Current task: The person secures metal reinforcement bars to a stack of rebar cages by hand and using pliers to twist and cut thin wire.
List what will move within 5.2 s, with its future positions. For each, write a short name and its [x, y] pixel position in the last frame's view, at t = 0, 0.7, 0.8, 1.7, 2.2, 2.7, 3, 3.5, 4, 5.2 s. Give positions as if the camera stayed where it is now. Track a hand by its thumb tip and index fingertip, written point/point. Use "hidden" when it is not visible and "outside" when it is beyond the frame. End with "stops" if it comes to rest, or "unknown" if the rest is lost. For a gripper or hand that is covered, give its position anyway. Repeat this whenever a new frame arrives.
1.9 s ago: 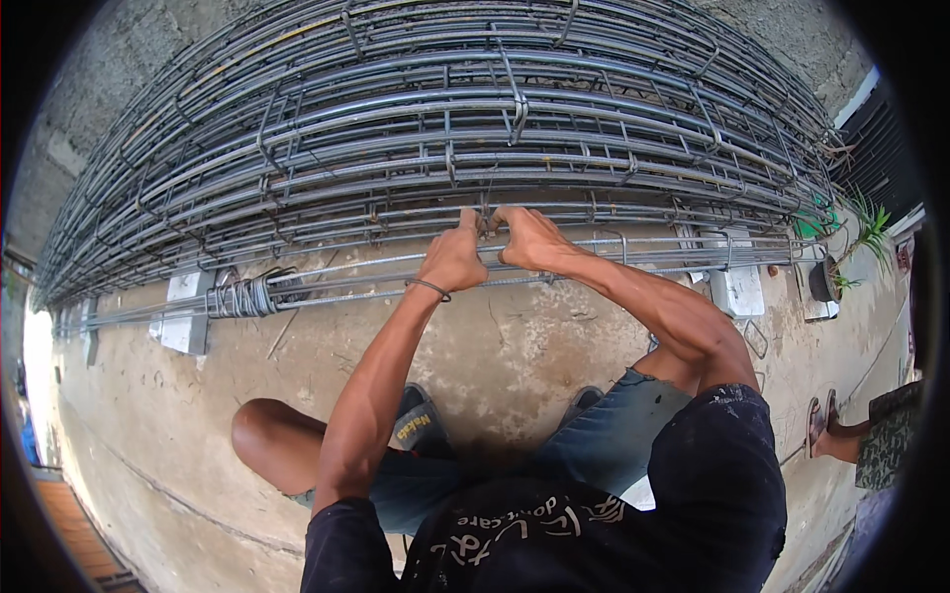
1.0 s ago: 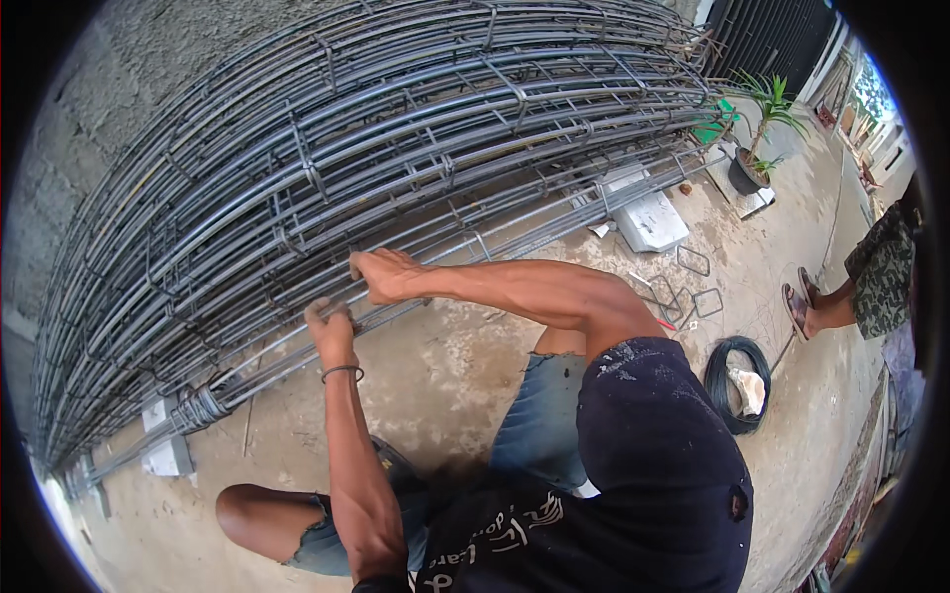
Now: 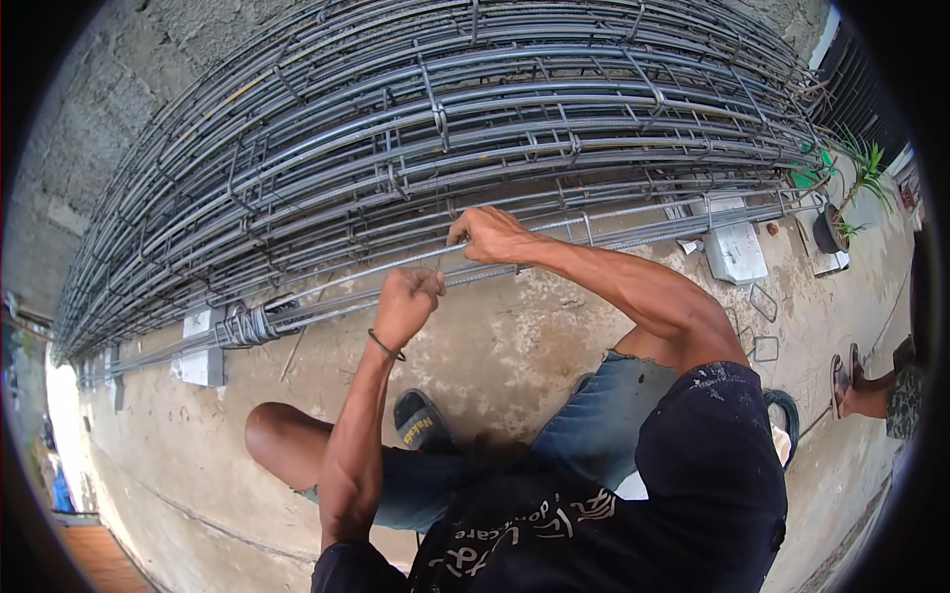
short piece of thin tie wire: [444, 258] [427, 234] [426, 241] [429, 250] [434, 234] [444, 239] [446, 243] [434, 219] hidden hidden
left hand: [438, 276]/[437, 295] [413, 219]/[411, 216] [412, 242]/[414, 222] [412, 262]/[413, 259] [430, 230]/[417, 229] [440, 258]/[435, 242] [437, 262]/[429, 257] [428, 223]/[419, 217] [504, 272]/[487, 254] [496, 246]/[486, 243]
right hand: [473, 251]/[455, 242] [438, 251]/[459, 244] [440, 247]/[462, 243] [438, 252]/[459, 241] [440, 242]/[466, 240] [460, 248]/[457, 223] [468, 249]/[452, 216] [477, 246]/[455, 213] [564, 311]/[555, 288] [527, 312]/[523, 294]

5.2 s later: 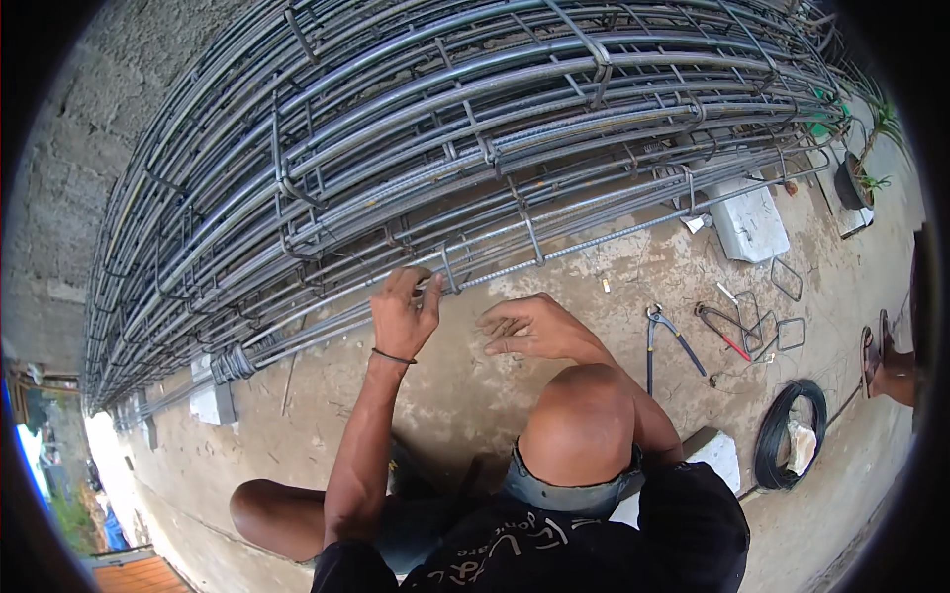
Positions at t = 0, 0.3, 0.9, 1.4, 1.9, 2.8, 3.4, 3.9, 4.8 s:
long narrow steel rebar cage with stirrups: [389, 301] [403, 277] [408, 288] [415, 284] [399, 290] [374, 299] [379, 293] [369, 298] [571, 222]
left hand: [447, 274]/[437, 270] [470, 253]/[466, 220] [396, 272]/[417, 254] [431, 232]/[464, 219] [433, 228]/[453, 255] [402, 275]/[398, 271] [401, 271]/[401, 264] [401, 271]/[395, 262] [682, 207]/[683, 169]
right hand: [495, 344]/[491, 320] [482, 316]/[502, 299] [492, 271]/[502, 249] [495, 266]/[515, 249] [477, 280]/[485, 260] [415, 292]/[455, 277] [430, 284]/[450, 272] [722, 230]/[734, 181] [660, 197]/[667, 180]

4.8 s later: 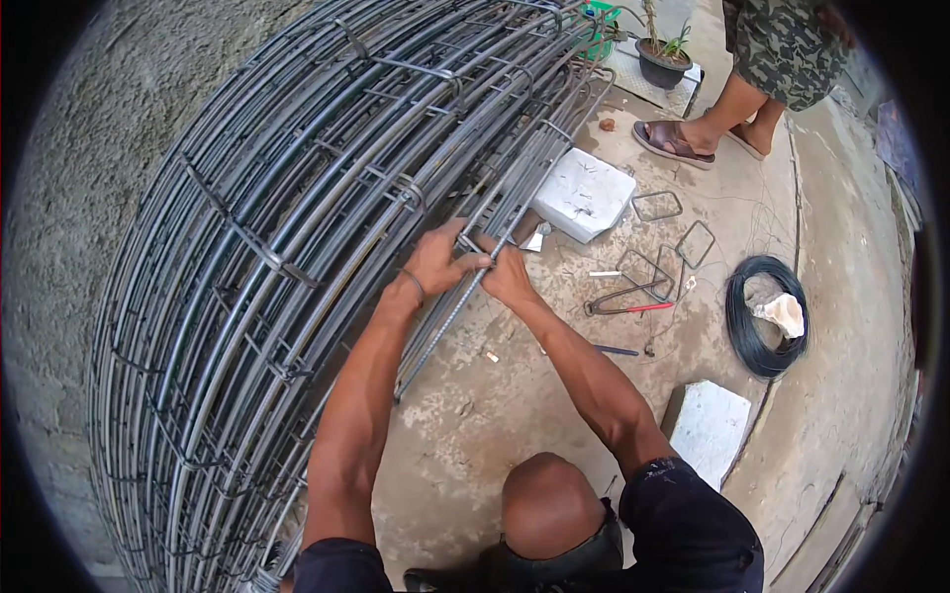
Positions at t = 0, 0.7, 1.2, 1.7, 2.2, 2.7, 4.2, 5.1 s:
long narrow steel rebar cage with stirrups: [416, 341] [394, 361] [317, 478] [317, 488] [329, 477] [330, 475] [335, 432] [335, 432]
long piece of thin tie wire: hidden hidden hidden hidden hidden hidden [731, 307] [677, 322]
left hand: [489, 261]/[473, 225] [492, 254]/[470, 218] [364, 483]/[366, 472] [334, 463]/[336, 438] [340, 435]/[348, 417] [353, 427]/[353, 417] [440, 424]/[444, 414] [524, 410]/[535, 417]
right hand: [477, 259]/[474, 239] [489, 261]/[489, 240] [450, 347]/[448, 334] [330, 475]/[345, 459] [322, 459]/[343, 454] [330, 466]/[335, 455] [735, 340]/[735, 333] [830, 252]/[808, 260]

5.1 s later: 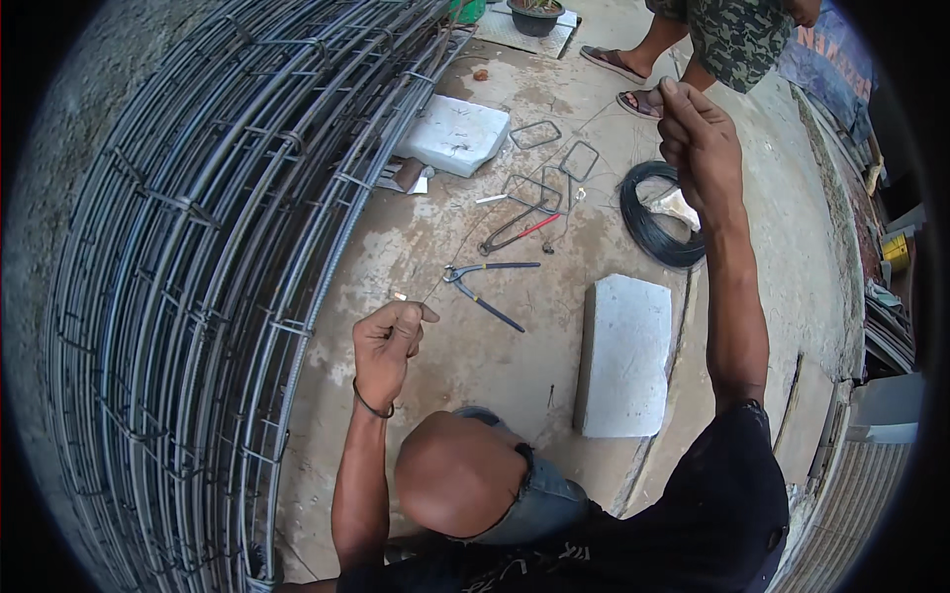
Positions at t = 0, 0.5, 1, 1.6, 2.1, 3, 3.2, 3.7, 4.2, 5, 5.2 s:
long piece of thin tie wire: [527, 181] [375, 280] [427, 320] [422, 299] [424, 309] [393, 343] [374, 317] [368, 374] [309, 343] [334, 439] [353, 438]
left hand: [416, 309]/[432, 319] [329, 266]/[350, 251] [430, 333]/[438, 337] [420, 328]/[425, 326] [422, 319]/[430, 314] [349, 390]/[350, 391] [364, 362]/[360, 358] [366, 400]/[364, 394] [310, 372]/[316, 351] [315, 453]/[322, 487] [332, 455]/[347, 473]
right hand: [668, 91]/[649, 105] [387, 269]/[377, 285] [408, 243]/[392, 259] [412, 260]/[420, 263] [407, 294]/[417, 290] [465, 137]/[472, 211] [355, 236]/[397, 278] [285, 287]/[317, 326] [290, 193]/[309, 271] [354, 408]/[335, 402] [381, 430]/[383, 414]

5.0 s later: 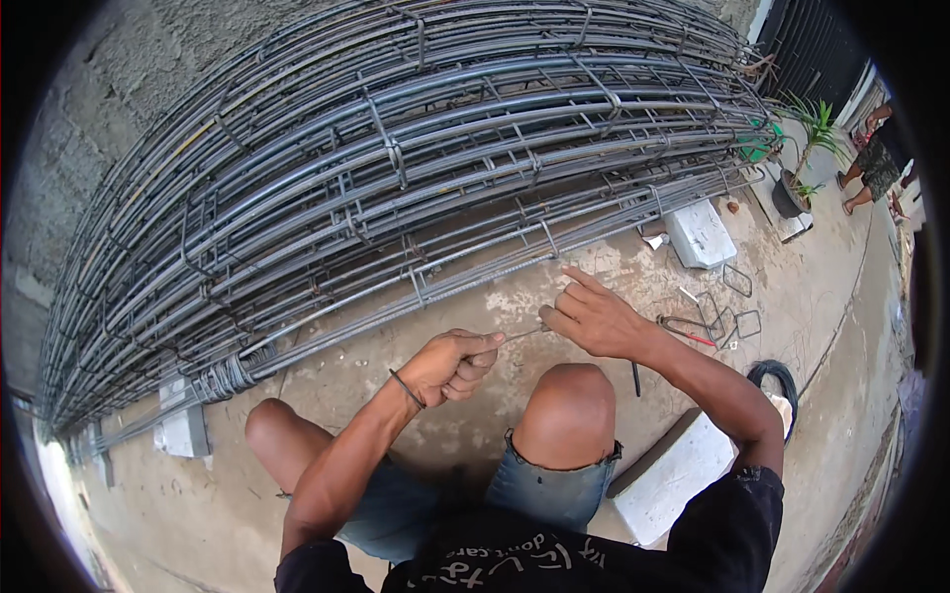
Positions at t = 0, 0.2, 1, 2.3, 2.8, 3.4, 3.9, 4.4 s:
long piece of thin tie wire: [524, 334] [510, 349] [527, 374] [534, 348] [527, 328] [516, 361] [510, 326] [522, 304]
left hand: [498, 329]/[473, 356] [480, 345]/[474, 367] [494, 391]/[496, 396] [465, 385]/[474, 389] [477, 359]/[481, 352] [502, 370]/[511, 379] [482, 325]/[488, 331] [493, 318]/[502, 329]
right hand: [556, 329]/[551, 312] [538, 363]/[545, 355] [563, 375]/[555, 369] [560, 353]/[555, 349] [570, 325]/[569, 321] [544, 342]/[532, 345] [530, 322]/[528, 321] [567, 301]/[558, 287]

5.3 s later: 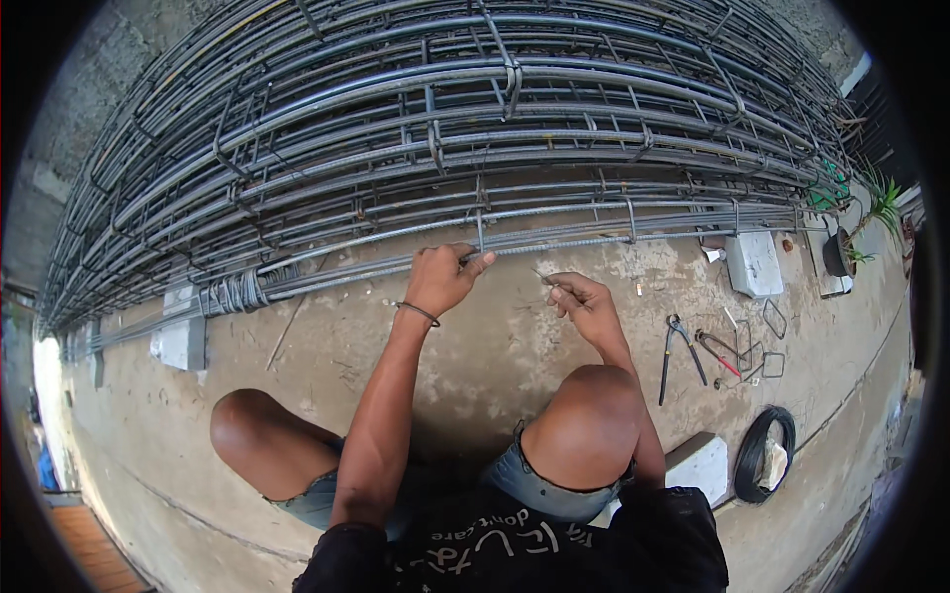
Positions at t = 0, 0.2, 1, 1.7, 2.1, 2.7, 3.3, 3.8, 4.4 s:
long piece of thin tie wire: [537, 276] [520, 273] [492, 248] [467, 265] [467, 259] [473, 256] [474, 256] [476, 261] [477, 264]
left hand: [484, 257]/[465, 254] [487, 254]/[468, 262] [493, 237]/[486, 231] [455, 285]/[459, 273] [433, 275]/[446, 260] [457, 258]/[473, 245] [470, 266]/[472, 252] [466, 256]/[469, 250] [447, 291]/[461, 271]
right hand: [554, 292]/[547, 283] [540, 287]/[536, 279] [490, 255]/[485, 250] [474, 270]/[481, 275] [477, 263]/[486, 272] [479, 266]/[485, 270] [482, 267]/[485, 269] stops

